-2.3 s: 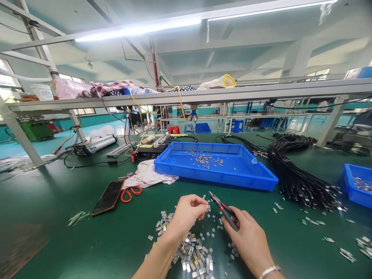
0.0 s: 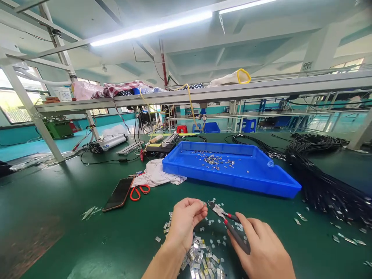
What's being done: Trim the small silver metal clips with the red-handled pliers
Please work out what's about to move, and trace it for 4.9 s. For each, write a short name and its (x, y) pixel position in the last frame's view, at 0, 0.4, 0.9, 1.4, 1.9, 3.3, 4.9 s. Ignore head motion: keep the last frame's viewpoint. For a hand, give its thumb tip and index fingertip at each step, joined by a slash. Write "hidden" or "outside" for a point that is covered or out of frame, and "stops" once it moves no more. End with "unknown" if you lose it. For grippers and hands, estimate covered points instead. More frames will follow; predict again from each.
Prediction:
small silver metal clip: (206, 205) (206, 205) (206, 206) (205, 205) (205, 205) (204, 204) (204, 215)
left hand: (204, 203)/(203, 204) (207, 203)/(204, 204) (206, 205)/(204, 205) (205, 204)/(204, 204) (206, 203)/(204, 204) (205, 202)/(204, 202) (205, 214)/(203, 212)

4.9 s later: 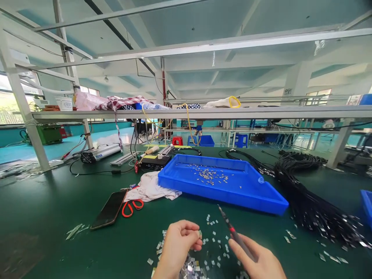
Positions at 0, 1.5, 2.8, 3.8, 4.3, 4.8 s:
red-handled pliers: hidden (225, 248) (219, 245) (218, 247) (219, 252) (220, 245)
small silver metal clip: (200, 233) (199, 237) (195, 229) (197, 231) (198, 228) (195, 227)
left hand: (201, 232)/(199, 230) (198, 235)/(199, 233) (196, 225)/(194, 225) (197, 227)/(196, 228) (199, 223)/(197, 224) (196, 224)/(195, 224)

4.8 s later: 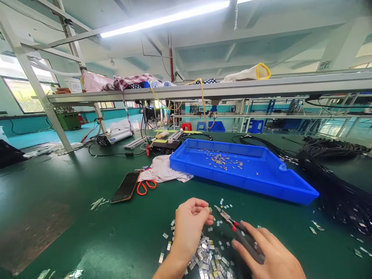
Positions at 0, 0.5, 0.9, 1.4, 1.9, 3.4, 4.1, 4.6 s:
right hand: (239, 241)/(242, 223) (237, 243)/(244, 221) (240, 244)/(243, 224) (240, 239)/(244, 224) (239, 243)/(244, 223) (240, 242)/(245, 221) (239, 246)/(236, 232) (236, 245)/(244, 221)

